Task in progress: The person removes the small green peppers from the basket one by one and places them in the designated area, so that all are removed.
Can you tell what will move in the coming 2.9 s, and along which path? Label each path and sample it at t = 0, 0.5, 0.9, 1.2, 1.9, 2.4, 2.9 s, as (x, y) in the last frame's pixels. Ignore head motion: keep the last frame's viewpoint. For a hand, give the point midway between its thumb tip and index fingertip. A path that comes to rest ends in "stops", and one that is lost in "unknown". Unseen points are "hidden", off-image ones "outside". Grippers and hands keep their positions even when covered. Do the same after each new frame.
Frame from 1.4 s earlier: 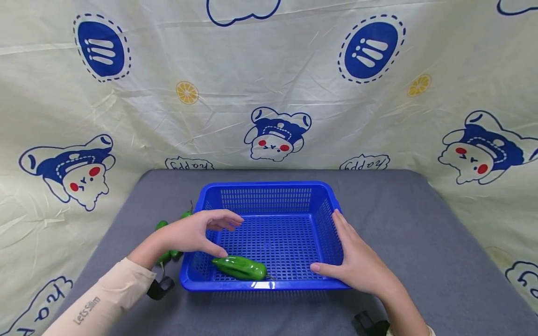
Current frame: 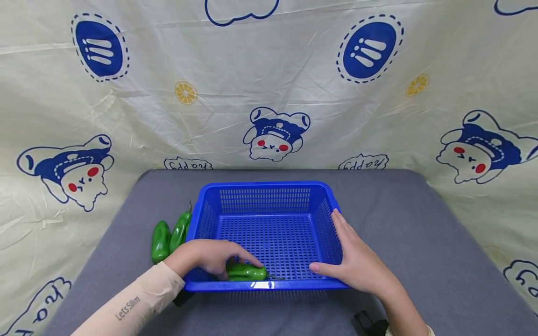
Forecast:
small green pepper: (242, 272) (245, 258) (234, 228) (222, 224) (175, 228) (171, 249) (174, 253)
left hand: (255, 273) (260, 259) (248, 229) (236, 224) (193, 223) (191, 239) (198, 252)

